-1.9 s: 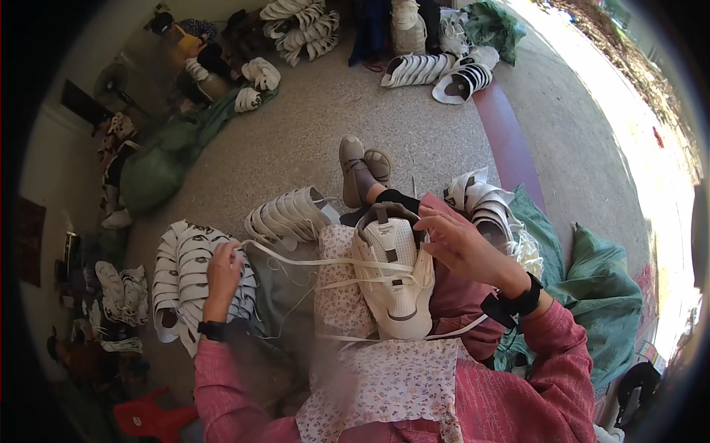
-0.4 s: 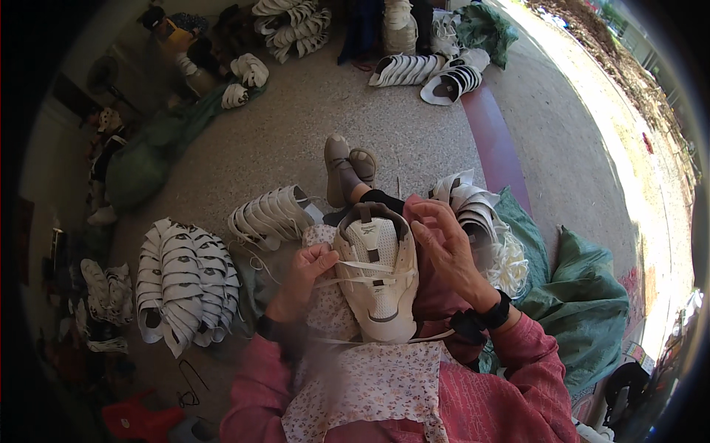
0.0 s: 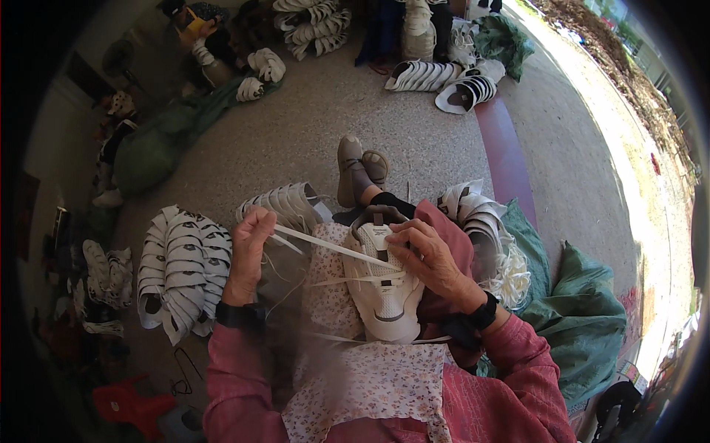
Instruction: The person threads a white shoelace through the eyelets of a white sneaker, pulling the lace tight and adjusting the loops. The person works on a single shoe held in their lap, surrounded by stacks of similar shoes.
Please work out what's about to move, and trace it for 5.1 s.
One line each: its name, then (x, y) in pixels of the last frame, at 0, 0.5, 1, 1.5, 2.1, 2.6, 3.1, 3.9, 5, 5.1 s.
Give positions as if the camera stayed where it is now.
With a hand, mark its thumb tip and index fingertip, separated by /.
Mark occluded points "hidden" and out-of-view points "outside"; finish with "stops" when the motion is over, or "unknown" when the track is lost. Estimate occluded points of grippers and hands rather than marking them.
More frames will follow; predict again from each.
white sneaker: (384, 277) (383, 270) (388, 270) (396, 259) (388, 273) (388, 274) (396, 273) stops
white shoelace: (369, 265) (360, 267) (367, 270) (376, 268) (382, 282) (389, 281) (397, 284) (376, 285) (374, 293) (375, 293)
left hand: (271, 216)/(272, 224) (340, 278)/(351, 274) (344, 269)/(364, 270) (357, 267)/(378, 271) (308, 241)/(327, 254) (354, 231)/(371, 239) (204, 267)/(210, 260) (281, 277)/(290, 280) (364, 280)/(361, 267) (365, 284)/(366, 271)
right hand: (396, 252)/(394, 240) (391, 278)/(400, 266) (392, 277)/(399, 266) (402, 263)/(403, 255) (443, 246)/(415, 227) (438, 245)/(411, 225) (610, 273)/(606, 281) (380, 293)/(384, 280) (381, 296)/(383, 290) (381, 295)/(383, 289)

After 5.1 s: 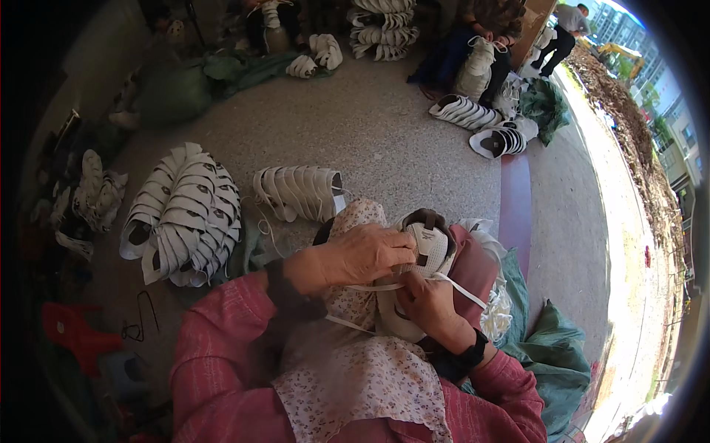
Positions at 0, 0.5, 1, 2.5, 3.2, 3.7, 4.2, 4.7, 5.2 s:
white shoelace: (399, 284) (399, 279) (427, 275) (420, 272) (418, 269) (418, 270) (430, 273) stops
left hand: (396, 272)/(403, 259) (393, 273)/(391, 263) (398, 284)/(390, 269) (404, 310)/(408, 312) (381, 266)/(382, 248) (348, 236)/(333, 249) (432, 262)/(436, 254) (427, 269)/(432, 263) (427, 253)/(425, 249)
right hand: (400, 289)/(404, 284) (420, 270)/(416, 265) (504, 214)/(496, 216) (588, 281)/(587, 270) (491, 253)/(488, 253) (451, 277)/(445, 284) (446, 278)/(440, 282) (450, 275)/(454, 252) (451, 271)/(453, 254)

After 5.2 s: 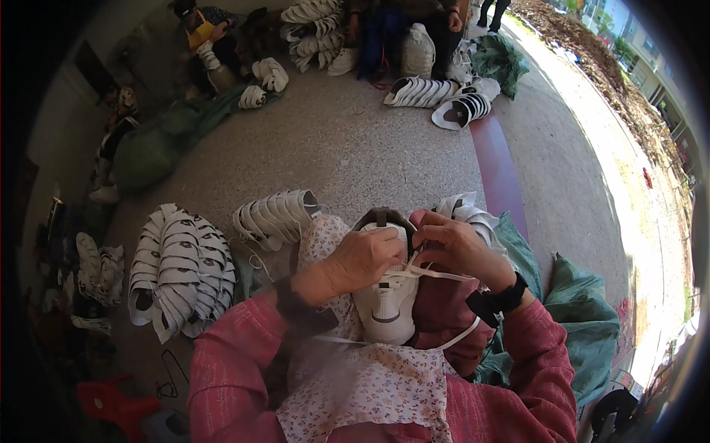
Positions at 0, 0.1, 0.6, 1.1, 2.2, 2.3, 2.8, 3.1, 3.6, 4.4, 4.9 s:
white shoelace: (402, 272) (392, 275) (384, 275) (383, 272) (394, 274) (396, 275) (395, 276) (391, 275) (385, 275) stops
left hand: (392, 252)/(389, 248) (341, 210)/(338, 208) (290, 245)/(287, 233) (374, 263)/(374, 246) (389, 246)/(368, 257) (386, 246)/(366, 257) (382, 240)/(369, 252) (338, 193)/(319, 210) (340, 261)/(331, 252) (169, 249)/(176, 238) (193, 237)/(207, 227)
right hand: (423, 263)/(420, 245) (425, 262)/(422, 246) (423, 256)/(419, 249) (411, 271)/(414, 268) (430, 269)/(425, 269) (432, 271)/(424, 269) (432, 265)/(424, 278) (427, 262)/(419, 275) (424, 249)/(425, 245) (568, 227)/(555, 245) (445, 267)/(443, 260)

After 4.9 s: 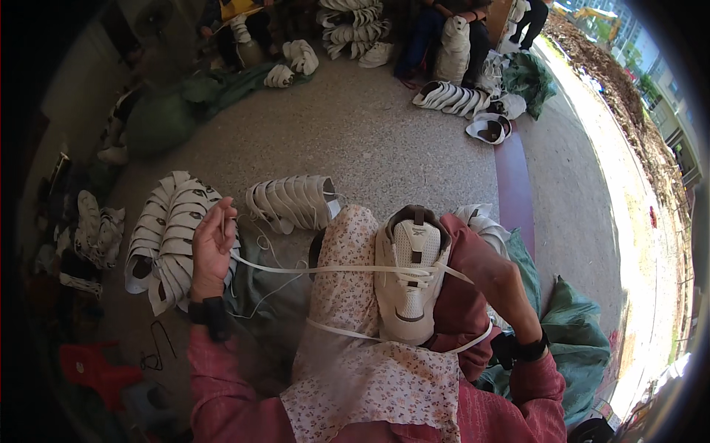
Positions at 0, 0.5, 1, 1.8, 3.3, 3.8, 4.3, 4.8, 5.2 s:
white shoelace: (410, 272) (402, 271) (398, 271) (405, 269) (431, 262) (436, 271) (415, 276) stops
left hand: (212, 209)/(228, 200) (382, 266)/(377, 263) (389, 266)/(384, 257) (391, 264)/(395, 254) (455, 344)/(462, 336) (419, 269)/(413, 256) (329, 245)/(323, 277) (142, 238)/(147, 243) (247, 220)/(262, 227)
right hand: (470, 274)/(468, 266) (416, 272)/(423, 267) (403, 279)/(400, 270) (463, 210)/(460, 204) (605, 243)/(602, 229) (575, 253)/(579, 248) (486, 302)/(487, 306) (592, 288)/(588, 278) (566, 268)/(566, 257)

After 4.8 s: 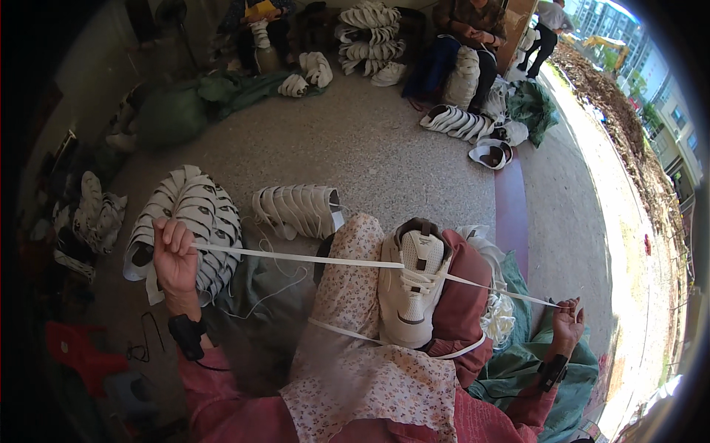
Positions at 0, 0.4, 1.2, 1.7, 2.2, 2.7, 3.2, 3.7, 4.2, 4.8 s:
left hand: (156, 221)/(161, 226) (267, 215)/(279, 224) (407, 259)/(406, 256) (406, 260)/(404, 258) (412, 266)/(414, 263) (410, 261)/(414, 251) (410, 268)/(413, 261) (410, 267)/(413, 260) (410, 266)/(411, 260) (324, 196)/(320, 192)
right hand: (582, 306)/(579, 297) (557, 285)/(557, 276) (441, 272)/(442, 269) (433, 273)/(432, 271) (431, 274)/(431, 270) (440, 269)/(440, 257) (436, 272)/(432, 264) (435, 277)/(432, 267) (433, 277)/(432, 265) (552, 240)/(551, 229)

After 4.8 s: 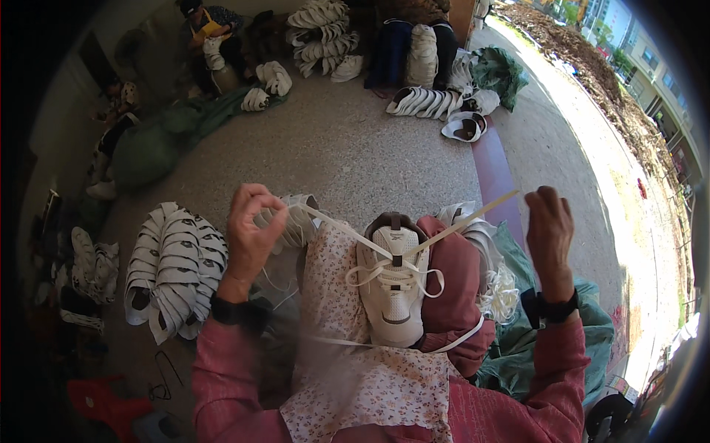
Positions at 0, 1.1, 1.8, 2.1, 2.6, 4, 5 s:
left hand: (282, 212)/(278, 210) (384, 267)/(386, 257) (385, 274)/(384, 269) (354, 258)/(350, 261) (406, 234)/(402, 230) (410, 260)/(410, 254) (409, 265)/(409, 257)
right hand: (534, 208)/(530, 197) (409, 267)/(406, 260) (407, 264)/(410, 258) (434, 263)/(439, 257) (446, 242)/(434, 242) (456, 259)/(452, 256) (424, 269)/(424, 268)

